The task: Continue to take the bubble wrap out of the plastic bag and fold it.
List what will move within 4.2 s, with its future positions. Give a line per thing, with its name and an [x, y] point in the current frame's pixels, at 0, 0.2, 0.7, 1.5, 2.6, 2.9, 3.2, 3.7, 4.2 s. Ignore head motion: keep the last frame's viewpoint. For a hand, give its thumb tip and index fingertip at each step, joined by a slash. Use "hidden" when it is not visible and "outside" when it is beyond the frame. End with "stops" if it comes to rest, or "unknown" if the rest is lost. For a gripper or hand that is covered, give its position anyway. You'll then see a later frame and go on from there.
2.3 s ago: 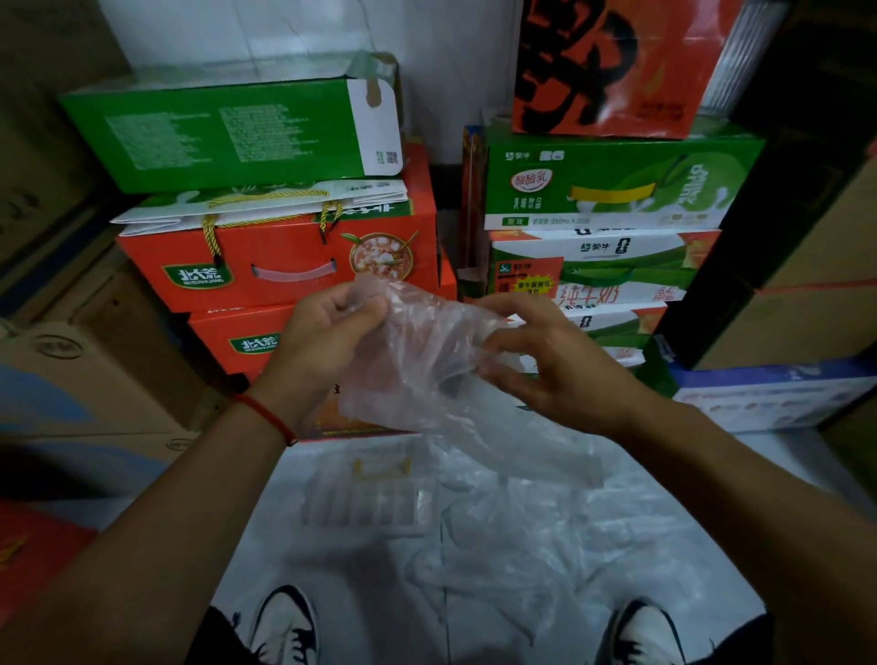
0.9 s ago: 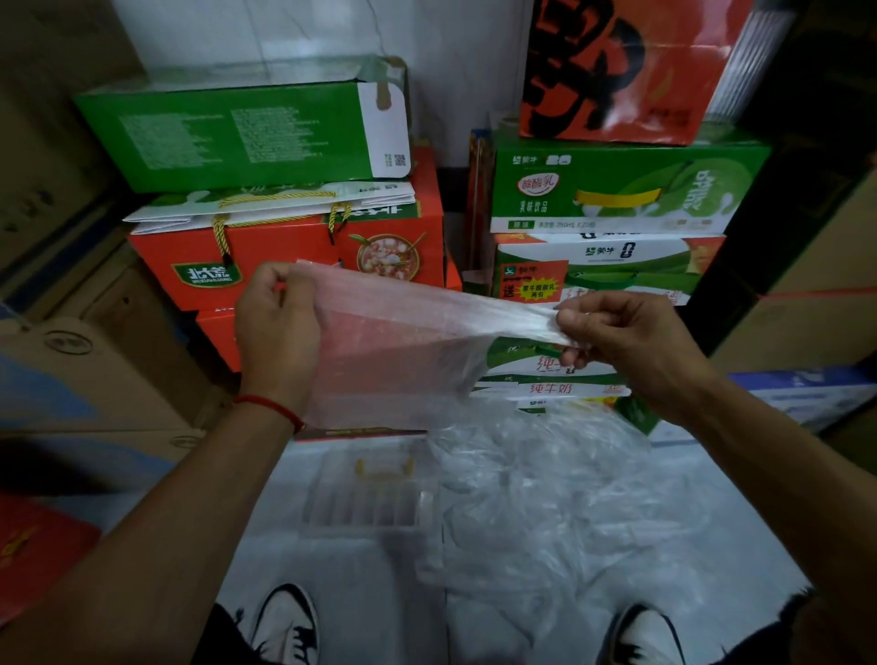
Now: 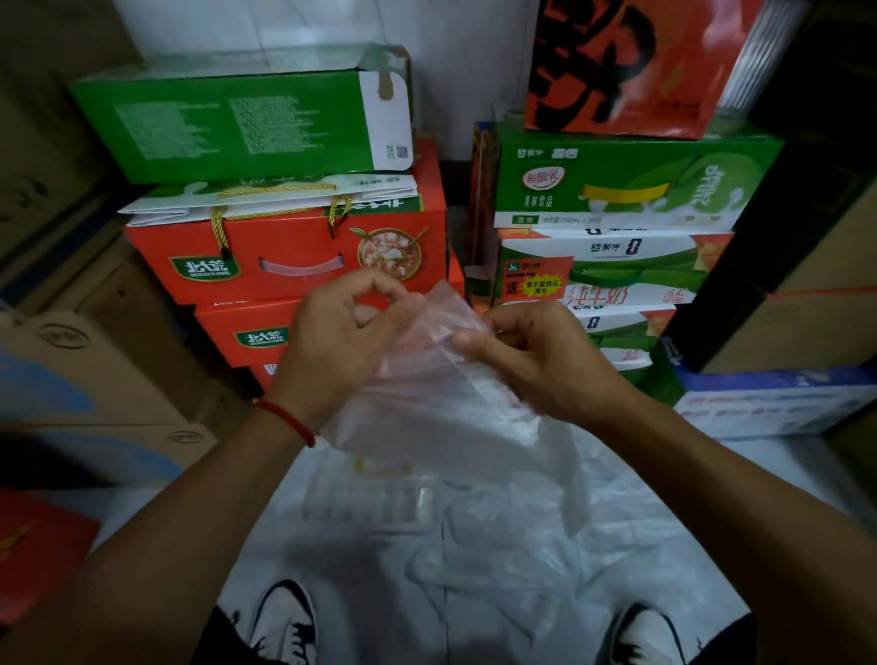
thin translucent plastic bag: [445, 398] [469, 391] [490, 368] [494, 347] [495, 358] [521, 433] [501, 413] [469, 353] [474, 358]
left hand: [418, 295]/[408, 309] [342, 242]/[369, 283] [431, 339]/[443, 342] [413, 317]/[415, 299] [427, 355]/[428, 336] [487, 407]/[485, 423] [478, 382]/[481, 388] [418, 335]/[432, 346] [421, 329]/[425, 307]
right hand: [456, 337]/[496, 369] [512, 291]/[514, 327] [545, 308]/[526, 341] [573, 301]/[580, 271] [551, 328]/[556, 316] [531, 336]/[525, 320] [546, 367]/[551, 378] [520, 341]/[539, 294] [530, 326]/[527, 314]

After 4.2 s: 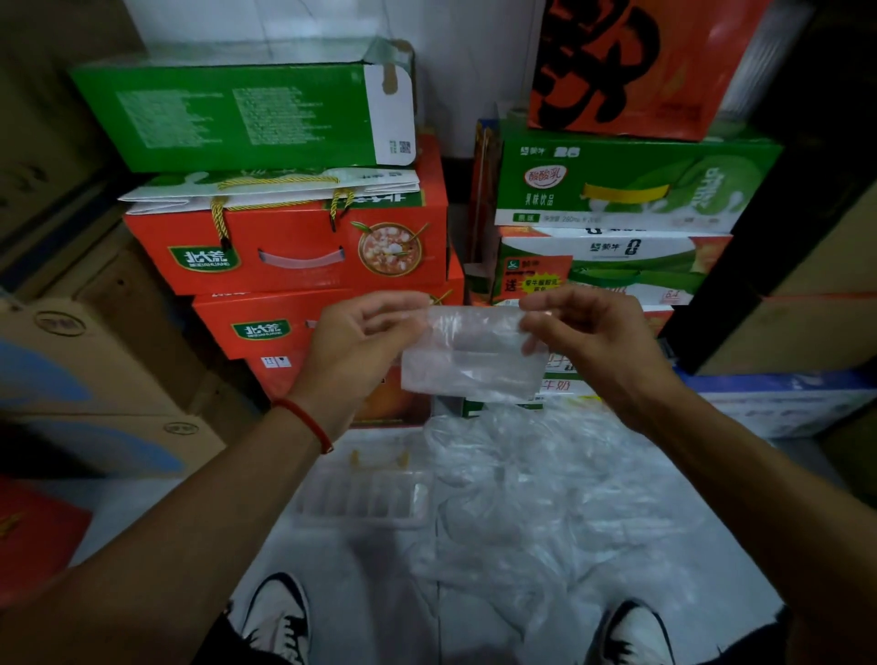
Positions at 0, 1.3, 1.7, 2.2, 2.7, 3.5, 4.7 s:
thin translucent plastic bag: [473, 352] [503, 369] [507, 370] [503, 390] [507, 378] [492, 352] [490, 354]
left hand: [420, 322]/[425, 301] [456, 369]/[460, 344] [456, 345]/[456, 335] [450, 343]/[462, 330] [461, 332]/[473, 321] [460, 359]/[460, 359] [426, 340]/[454, 336]
right hand: [529, 322]/[526, 310] [497, 330]/[504, 342] [500, 327]/[498, 324] [493, 333]/[494, 332] [519, 293]/[508, 314] [487, 348]/[480, 341] [521, 315]/[495, 321]

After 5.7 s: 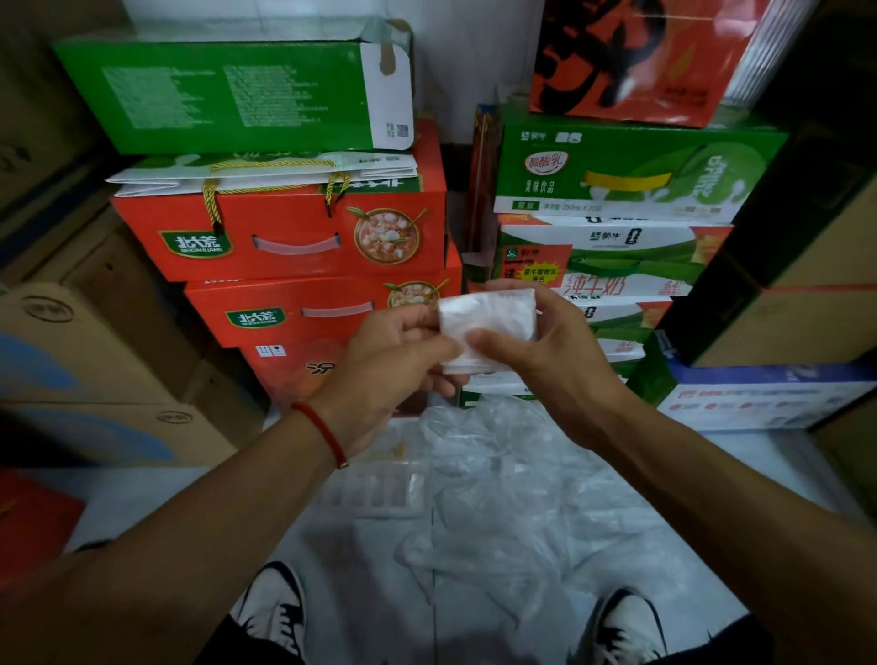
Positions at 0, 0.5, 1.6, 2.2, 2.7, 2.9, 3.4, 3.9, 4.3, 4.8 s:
thin translucent plastic bag: [486, 326] [483, 311] [472, 292] [469, 296] [478, 295] [476, 293] [474, 303] [463, 294] [479, 301] [483, 313]
left hand: [457, 340]/[464, 331] [439, 277]/[442, 311] [428, 254]/[436, 287] [430, 254]/[438, 288] [433, 253]/[449, 288] [426, 249]/[445, 281] [424, 252]/[438, 285] [422, 237]/[440, 271] [463, 252]/[483, 268] [471, 274]/[458, 276]
right hand: [474, 335]/[490, 290] [459, 271]/[462, 294] [455, 242]/[444, 275] [494, 235]/[507, 303] [463, 266]/[458, 267] [469, 265]/[467, 266] [471, 258]/[452, 271] [484, 265]/[474, 267] [488, 265]/[479, 253] [486, 270]/[472, 260]

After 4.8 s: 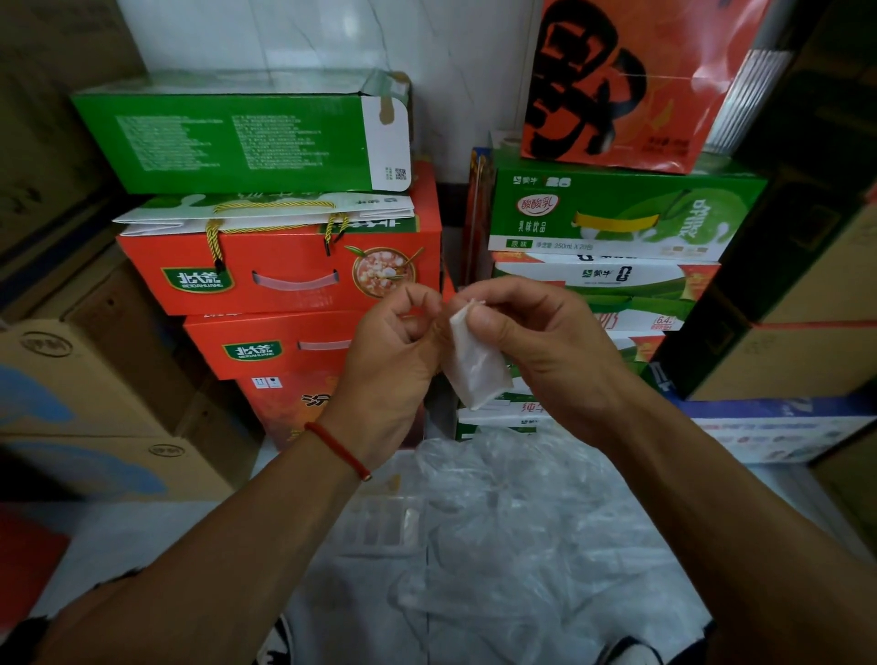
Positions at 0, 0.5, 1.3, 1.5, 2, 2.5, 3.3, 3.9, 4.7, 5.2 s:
thin translucent plastic bag: [474, 357] [466, 325] [469, 316] [470, 310] [473, 318] [469, 329] [470, 330] [470, 321] [460, 334] [475, 344]
left hand: [463, 316]/[450, 320] [492, 359]/[507, 357] [435, 297]/[460, 317] [449, 303]/[465, 323] [452, 318]/[453, 338] [443, 325]/[445, 342] [443, 331]/[454, 340] [442, 343]/[451, 336] [437, 337]/[459, 323] [450, 336]/[464, 343]
right hand: [476, 316]/[463, 305] [485, 302]/[488, 298] [486, 288]/[480, 303] [494, 284]/[487, 300] [484, 296]/[474, 320] [494, 301]/[469, 334] [485, 323]/[480, 326] [493, 338]/[478, 325] [484, 315]/[468, 324] [483, 342]/[477, 331]

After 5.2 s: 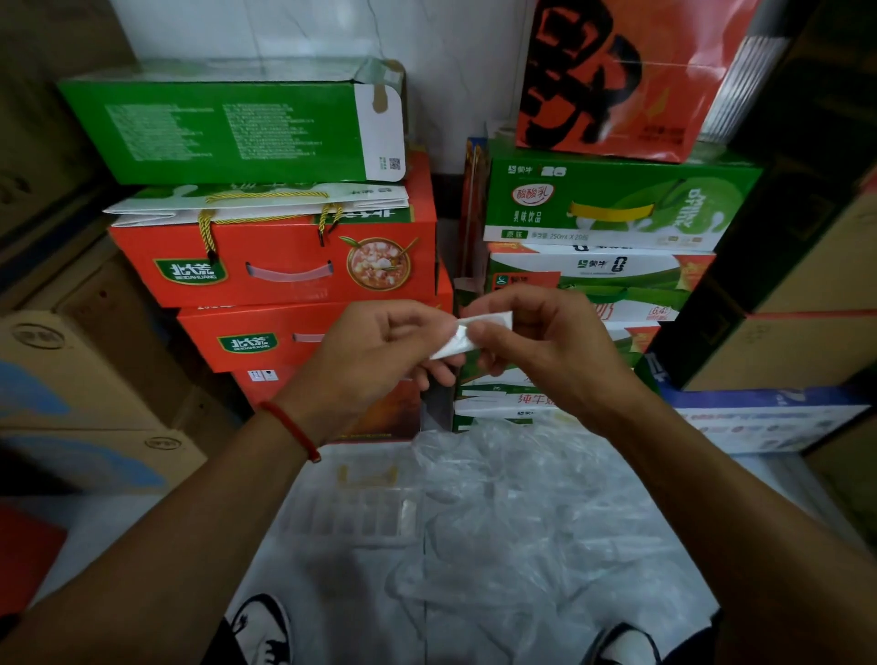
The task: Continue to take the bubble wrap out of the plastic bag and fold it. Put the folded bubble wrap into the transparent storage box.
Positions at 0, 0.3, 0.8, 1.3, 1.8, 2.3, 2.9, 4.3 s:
thin translucent plastic bag: [469, 333] [460, 334] [457, 330] [458, 338] [452, 332] [441, 341] [421, 461] [404, 514]
left hand: [444, 325]/[458, 331] [439, 331]/[448, 331] [429, 323]/[439, 330] [440, 335]/[445, 342] [437, 331]/[439, 340] [416, 347]/[418, 359] [335, 486]/[333, 470] [355, 448]/[350, 438]
right hand: [477, 330]/[470, 320] [480, 330]/[477, 330] [471, 308]/[467, 328] [461, 335]/[459, 336] [478, 316]/[470, 329] [479, 326]/[474, 335] [431, 432]/[437, 437] [409, 524]/[412, 500]

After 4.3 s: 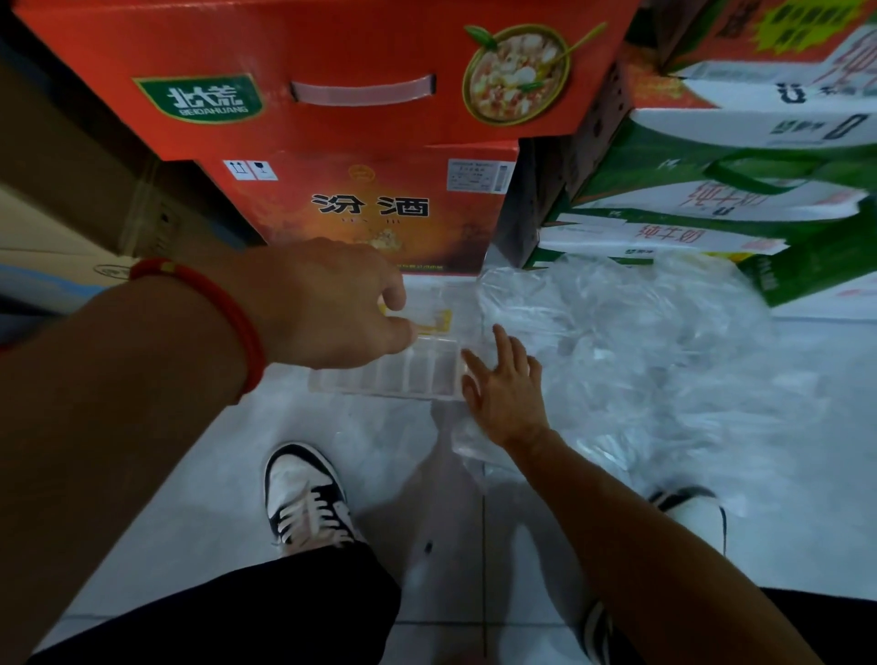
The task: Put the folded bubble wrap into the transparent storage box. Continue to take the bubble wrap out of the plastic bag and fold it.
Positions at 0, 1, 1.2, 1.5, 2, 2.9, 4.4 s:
thin translucent plastic bag: [528, 459] [522, 446] [513, 443] [577, 462] outside outside [820, 118]
left hand: [428, 320]/[412, 296] [457, 320]/[437, 292] [468, 329]/[454, 302] [566, 385]/[526, 306] [848, 327]/outside unknown
right hand: [469, 382]/[471, 353] [522, 485]/[512, 440] [514, 441]/[517, 450] [589, 372]/[599, 418] outside outside outside

